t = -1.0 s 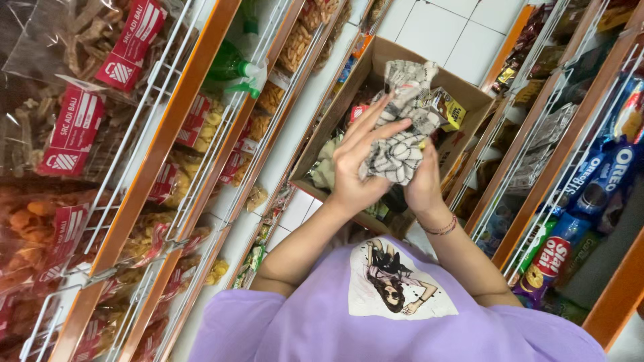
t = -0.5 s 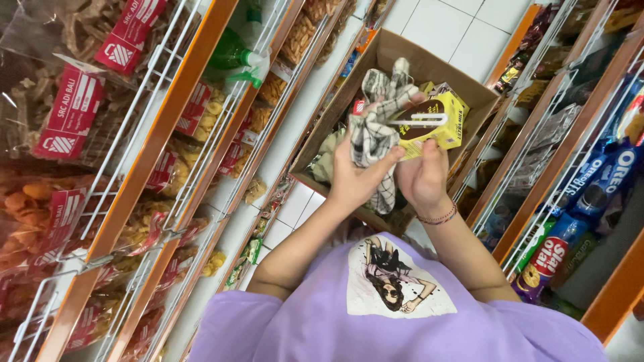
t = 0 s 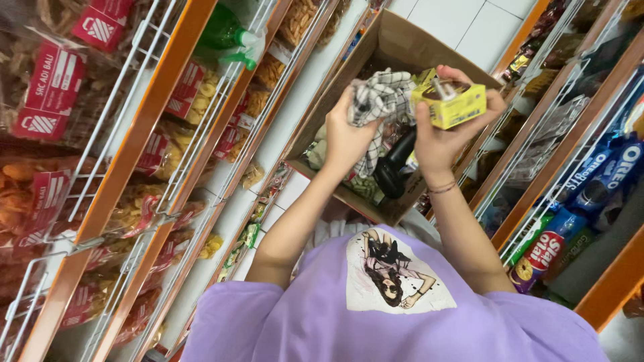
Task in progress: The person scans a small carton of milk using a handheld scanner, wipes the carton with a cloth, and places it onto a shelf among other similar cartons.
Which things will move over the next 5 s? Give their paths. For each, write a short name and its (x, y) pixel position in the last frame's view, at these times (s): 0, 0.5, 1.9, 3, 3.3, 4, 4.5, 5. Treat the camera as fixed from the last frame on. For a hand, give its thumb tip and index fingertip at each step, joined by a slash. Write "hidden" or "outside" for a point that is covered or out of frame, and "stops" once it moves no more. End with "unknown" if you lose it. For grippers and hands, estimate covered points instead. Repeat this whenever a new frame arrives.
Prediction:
small yellow Ultra Milk carton: (450, 101) (460, 106) (456, 99) (404, 80) (291, 42) hidden hidden hidden
black and white checked cloth: (380, 106) (356, 108) (356, 108) (356, 108) (356, 108) (356, 108) hidden hidden
black handheld barcode scanner: (393, 167) (389, 146) (405, 177) (348, 67) (303, 104) hidden hidden hidden
left hand: (386, 116)/(374, 87) (390, 143)/(400, 142) (397, 211)/(386, 179) (349, 93)/(335, 76) (288, 105)/(230, 14) unknown
right hand: (420, 99)/(476, 91) (461, 97)/(481, 82) (470, 88)/(461, 82) (418, 84)/(415, 40) (316, 77)/outside unknown

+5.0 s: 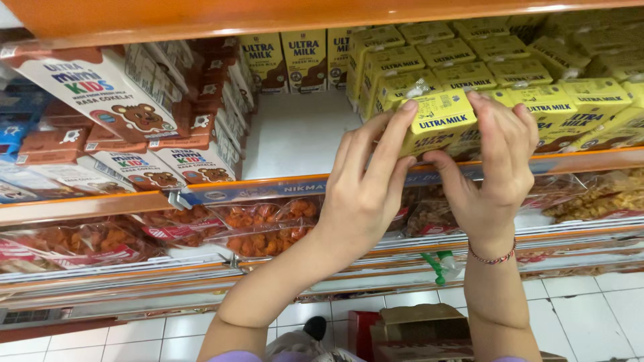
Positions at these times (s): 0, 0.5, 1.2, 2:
left hand: (405, 160)/(405, 114) (407, 156)/(410, 111) (394, 157)/(419, 120) (414, 165)/(442, 117)
right hand: (422, 147)/(479, 106) (426, 145)/(464, 111) (437, 144)/(448, 109) (446, 155)/(459, 115)

